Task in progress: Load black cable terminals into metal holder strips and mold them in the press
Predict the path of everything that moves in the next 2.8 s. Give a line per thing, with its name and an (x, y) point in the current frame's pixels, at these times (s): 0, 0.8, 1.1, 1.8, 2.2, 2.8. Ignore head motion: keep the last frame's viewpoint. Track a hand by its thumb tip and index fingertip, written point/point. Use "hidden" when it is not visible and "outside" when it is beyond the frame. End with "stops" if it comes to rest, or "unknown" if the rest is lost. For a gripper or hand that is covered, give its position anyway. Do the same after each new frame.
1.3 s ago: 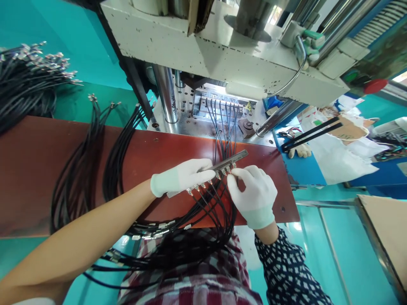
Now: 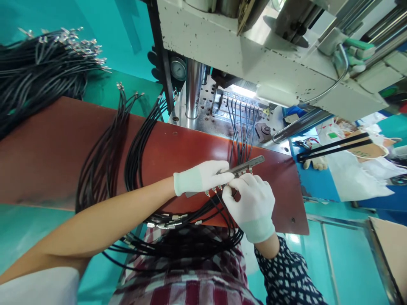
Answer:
metal holder strip: (233, 171) (229, 171) (228, 170) (226, 172) (231, 173) (233, 180)
bunch of black cables with white labels: (132, 242) (131, 244) (130, 244) (133, 246) (142, 254) (133, 295)
left hand: (236, 175)/(221, 179) (235, 172)/(221, 177) (235, 171)/(222, 177) (237, 172)/(221, 179) (238, 172)/(228, 181) (249, 185)/(229, 188)
right hand: (231, 183)/(233, 191) (224, 189)/(224, 190) (221, 189)/(221, 196) (237, 201)/(239, 195) (289, 207)/(276, 205) (272, 184)/(269, 196)

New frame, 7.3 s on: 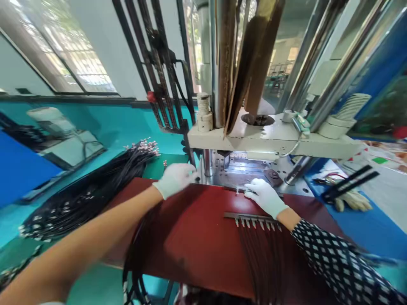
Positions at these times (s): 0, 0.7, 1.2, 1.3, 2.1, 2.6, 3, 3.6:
metal holder strip: (240, 190) (242, 190) (252, 192) (253, 193) (250, 192) (246, 190) (246, 191) (250, 190)
small translucent plastic sprue: (239, 188) (247, 185) (343, 207) outside hidden hidden hidden hidden
right hand: (246, 194)/(246, 190) (248, 183)/(247, 187) (385, 213)/(335, 212) outside (271, 196)/(268, 193) (260, 191)/(261, 192) (261, 188)/(262, 192) (276, 184)/(275, 187)

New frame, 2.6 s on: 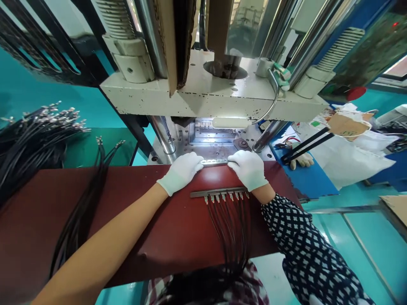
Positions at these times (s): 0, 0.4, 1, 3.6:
right hand: (229, 161)/(230, 162) (230, 158)/(231, 162) (245, 153)/(244, 156) (263, 157)/(255, 157)

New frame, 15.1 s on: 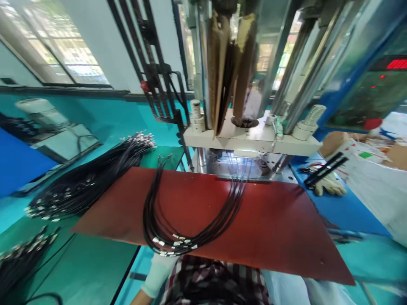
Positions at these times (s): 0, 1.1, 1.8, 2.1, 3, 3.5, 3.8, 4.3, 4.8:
metal holder strip: (242, 180) (242, 180) (242, 180) (242, 180) hidden hidden (237, 181) (200, 187) (224, 197)
bunch of black cables with white labels: (175, 245) (177, 241) outside outside (228, 280) (225, 280) (223, 280) stops

